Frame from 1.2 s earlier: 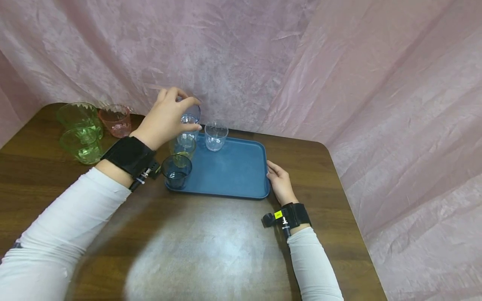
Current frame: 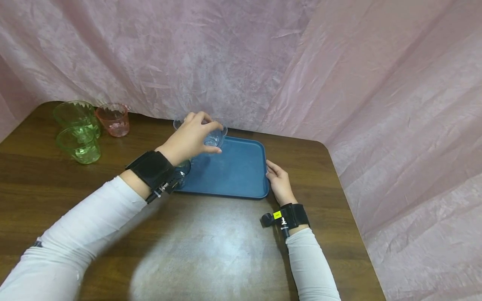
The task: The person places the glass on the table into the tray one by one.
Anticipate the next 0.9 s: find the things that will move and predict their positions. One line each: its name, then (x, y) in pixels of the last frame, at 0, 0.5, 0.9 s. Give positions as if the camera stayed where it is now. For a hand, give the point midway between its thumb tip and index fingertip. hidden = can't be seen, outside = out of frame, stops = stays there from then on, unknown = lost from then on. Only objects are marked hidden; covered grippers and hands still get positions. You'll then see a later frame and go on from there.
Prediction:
light blue glass: (211, 139) (212, 148) (210, 151)
left hand: (220, 142) (223, 151) (221, 154)

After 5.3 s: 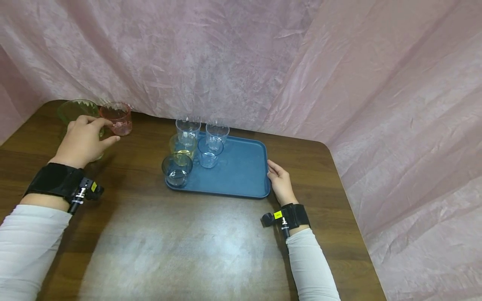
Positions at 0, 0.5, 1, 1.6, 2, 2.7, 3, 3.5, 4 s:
small green glass: hidden (86, 145) (86, 144) (85, 145) (85, 145) (87, 145) (91, 145) (108, 136) (137, 123)
left hand: (114, 128) (100, 131) (98, 130) (98, 132) (99, 134) (103, 136) (107, 137) (121, 133) (151, 127)

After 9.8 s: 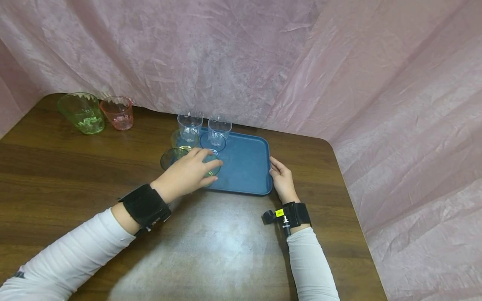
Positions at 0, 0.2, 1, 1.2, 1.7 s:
left hand: (218, 171) (218, 171) (204, 158) (195, 149) (162, 118)

